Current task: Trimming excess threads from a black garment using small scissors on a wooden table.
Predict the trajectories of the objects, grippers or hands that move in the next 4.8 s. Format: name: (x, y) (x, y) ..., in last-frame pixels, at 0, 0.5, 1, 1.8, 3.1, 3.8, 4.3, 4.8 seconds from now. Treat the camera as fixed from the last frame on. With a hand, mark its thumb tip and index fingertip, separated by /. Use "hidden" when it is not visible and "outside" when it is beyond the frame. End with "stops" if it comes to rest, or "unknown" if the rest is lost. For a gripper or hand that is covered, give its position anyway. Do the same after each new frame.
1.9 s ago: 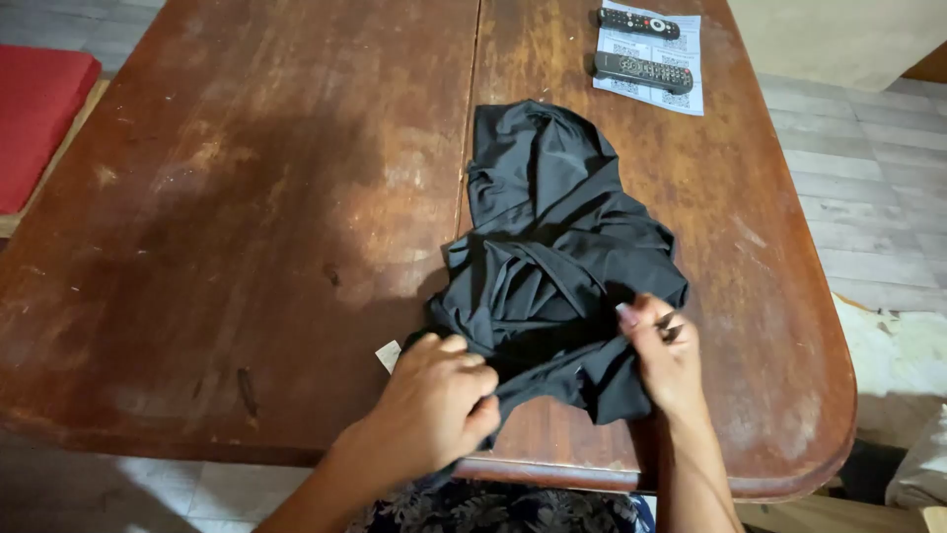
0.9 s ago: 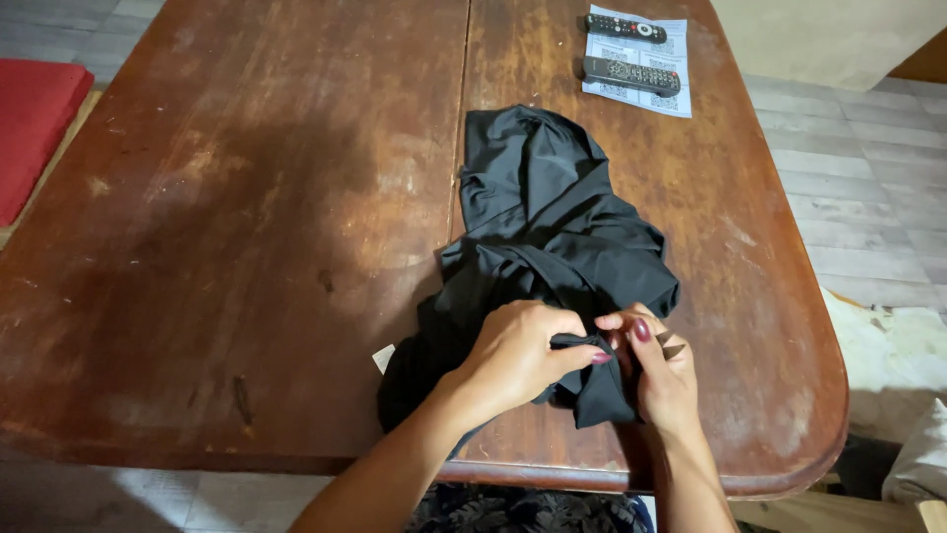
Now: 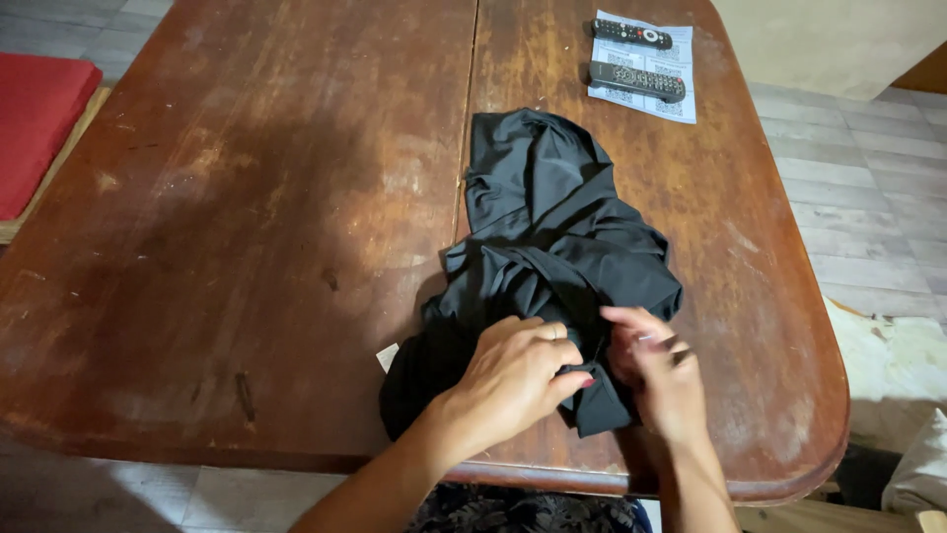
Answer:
small thread scissors: (673, 351) (651, 365) (658, 359) (656, 357) (695, 346) (622, 371) (637, 352) (652, 347)
left hand: (591, 381)/(565, 377) (592, 378)/(564, 379) (574, 372)/(560, 377) (578, 384)/(556, 386) (575, 377)/(569, 373) (562, 392)/(558, 382) (546, 376)/(537, 383) (549, 370)/(533, 380)
right hand: (634, 339)/(605, 316) (598, 361)/(642, 383) (603, 355)/(649, 378) (600, 353)/(646, 374) (626, 337)/(675, 365) (583, 366)/(616, 387) (588, 343)/(628, 372) (604, 339)/(637, 368)

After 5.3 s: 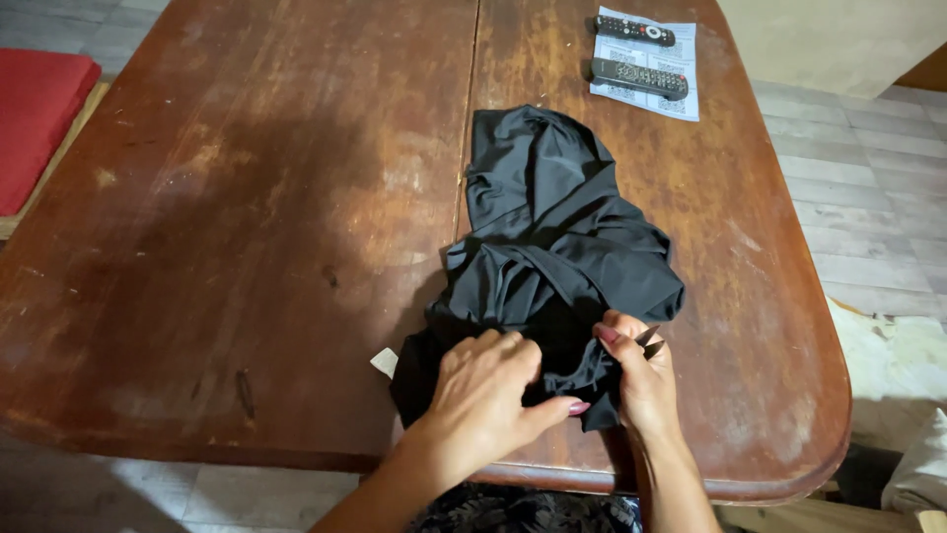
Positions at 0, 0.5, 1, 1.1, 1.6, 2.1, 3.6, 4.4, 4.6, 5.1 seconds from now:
small thread scissors: (650, 342) (668, 333) (675, 321) (683, 322) (654, 338) (637, 348) (787, 361) (727, 335) (735, 333) (739, 332)
left hand: (584, 407)/(524, 386) (577, 388)/(523, 398) (533, 396)/(511, 393) (524, 402)/(515, 393) (408, 321)/(416, 321) (601, 367)/(583, 312) (607, 324)/(613, 282) (683, 356)/(686, 343) (677, 356)/(672, 352) (666, 355)/(659, 345)
right hand: (600, 330)/(636, 364) (623, 321)/(625, 330) (634, 311)/(630, 302) (640, 307)/(639, 303) (617, 313)/(636, 351) (600, 327)/(612, 367) (746, 350)/(710, 323) (714, 334)/(685, 335) (712, 328)/(676, 332) (706, 319)/(668, 325)

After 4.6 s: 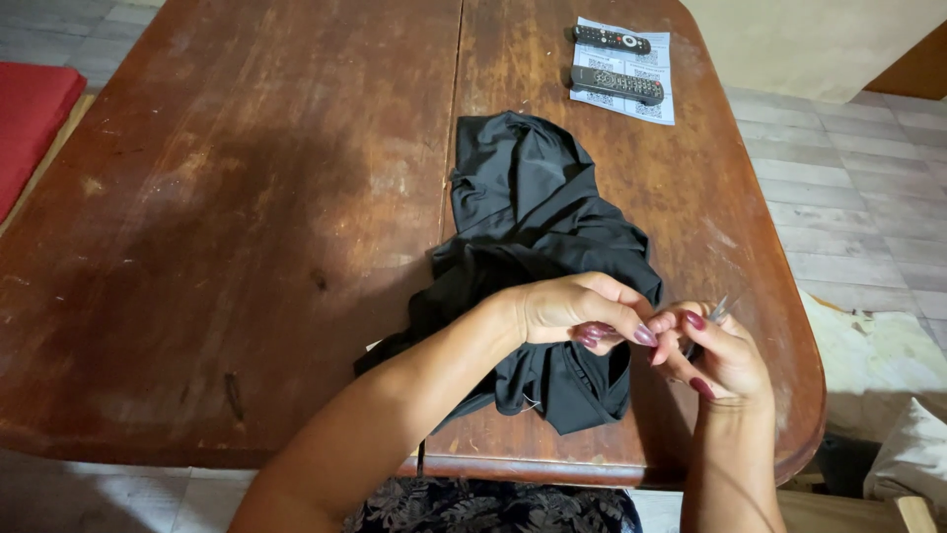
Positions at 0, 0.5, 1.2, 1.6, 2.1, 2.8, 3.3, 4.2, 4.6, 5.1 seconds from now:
small thread scissors: (712, 321) (715, 320) (721, 313) (748, 309) (693, 307) (593, 338) (678, 341) (664, 337) (688, 340) (692, 353)
piece of black thread: hidden hidden (617, 275) (498, 264) (379, 253) stops
left hand: (654, 342)/(650, 339) (644, 341)/(638, 332) (570, 267)/(558, 253) (331, 214)/(330, 210) (288, 207)/(281, 226) (454, 368)/(393, 401) (440, 386)/(434, 380) (414, 340)/(419, 331) (496, 341)/(514, 310) (540, 354)/(536, 353)
right hand: (690, 317)/(656, 323) (684, 309)/(648, 316) (668, 300)/(658, 296) (697, 288)/(689, 296) (648, 308)/(647, 314) (556, 372)/(548, 326) (629, 356)/(634, 340) (619, 353)/(613, 345) (641, 346)/(635, 340) (645, 333)/(656, 329)

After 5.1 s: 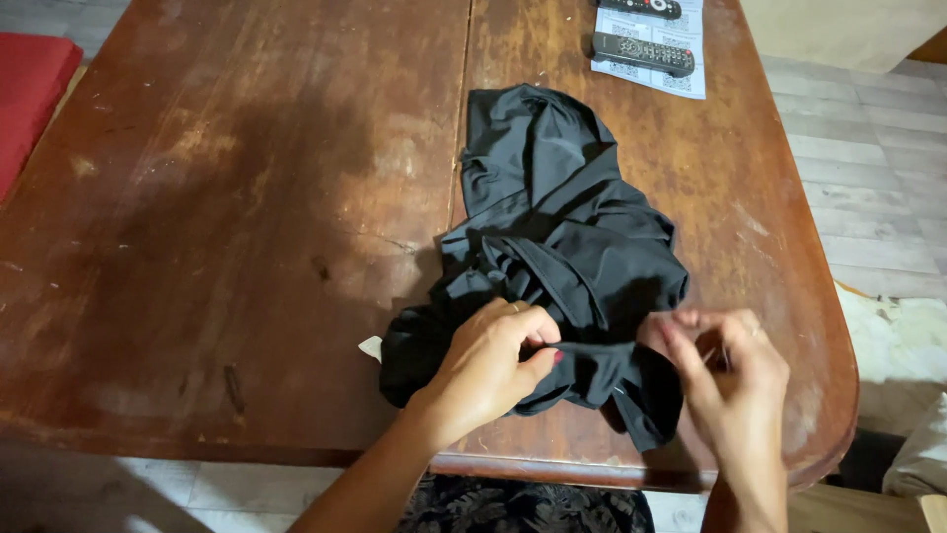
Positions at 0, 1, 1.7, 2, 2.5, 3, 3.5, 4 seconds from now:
small thread scissors: (719, 355) (649, 355) (641, 352) (678, 373) (607, 373) stops
left hand: (553, 352)/(549, 351) (536, 360)/(516, 370) (558, 340)/(559, 349) (559, 340)/(562, 349) (564, 341)/(573, 348) (581, 347)/(588, 352) stops
right hand: (668, 332)/(679, 328) (602, 347)/(593, 360) (591, 349)/(583, 324) (663, 376)/(667, 373) (592, 379)/(585, 406) stops

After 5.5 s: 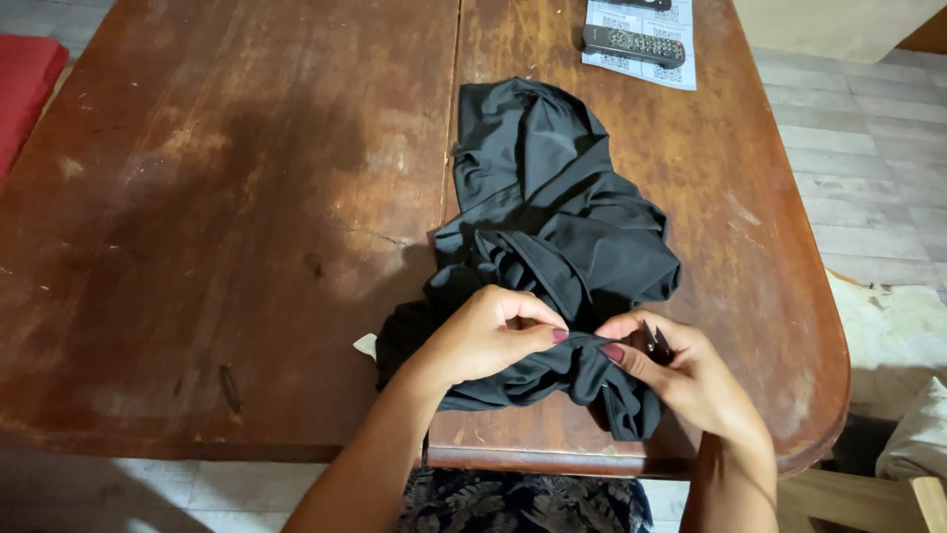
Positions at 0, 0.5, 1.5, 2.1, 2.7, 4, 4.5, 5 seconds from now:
small thread scissors: (658, 346) (687, 343) (685, 342) (669, 343) (646, 374) (622, 361) stops
left hand: (563, 333)/(567, 342) (569, 362)/(584, 343) (535, 344)/(537, 343) (579, 370)/(591, 329) (583, 346)/(593, 334) (592, 347)/(598, 339) stops
right hand: (613, 351)/(599, 338) (637, 353)/(626, 339) (631, 345)/(629, 350) (613, 349)/(610, 343) (641, 377)/(636, 395) (608, 367)/(604, 396) stops

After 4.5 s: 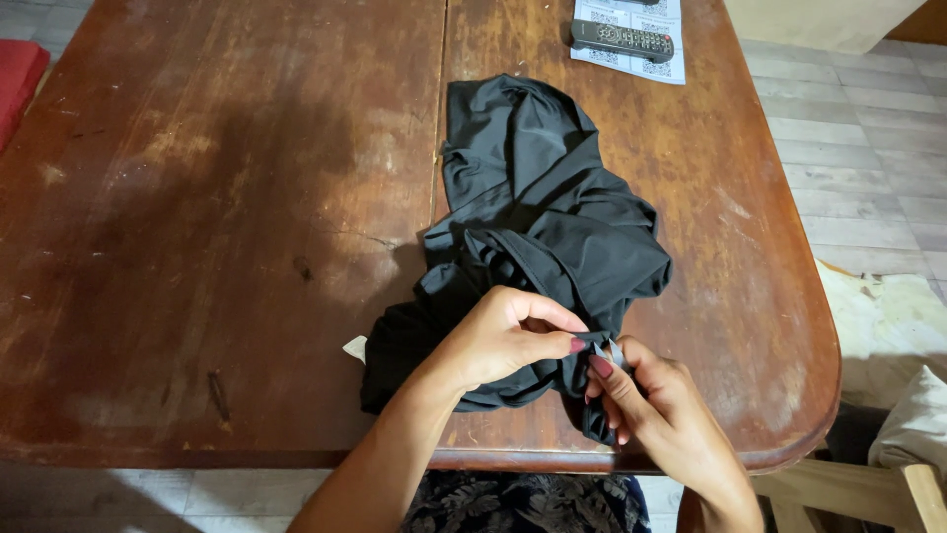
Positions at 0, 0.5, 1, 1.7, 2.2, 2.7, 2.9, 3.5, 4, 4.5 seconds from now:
small thread scissors: (613, 358) (612, 357) (612, 356) (605, 359) (606, 357) (607, 384) (625, 377) (633, 356) stops
left hand: (582, 343)/(589, 335) (582, 347)/(590, 340) (589, 336)/(591, 343) (585, 333)/(584, 346) (585, 333)/(586, 344) (581, 326)/(583, 334) (580, 326)/(571, 345) (584, 337)/(583, 350) (585, 340)/(579, 353) (582, 338)/(576, 346)
right hand: (598, 365)/(595, 394) (597, 363)/(594, 392) (597, 363)/(595, 385) (591, 367)/(589, 385) (593, 365)/(589, 385) (584, 382)/(584, 405) (578, 381)/(594, 382) (597, 355)/(592, 364) (595, 354)/(594, 363) (602, 360)/(593, 360)

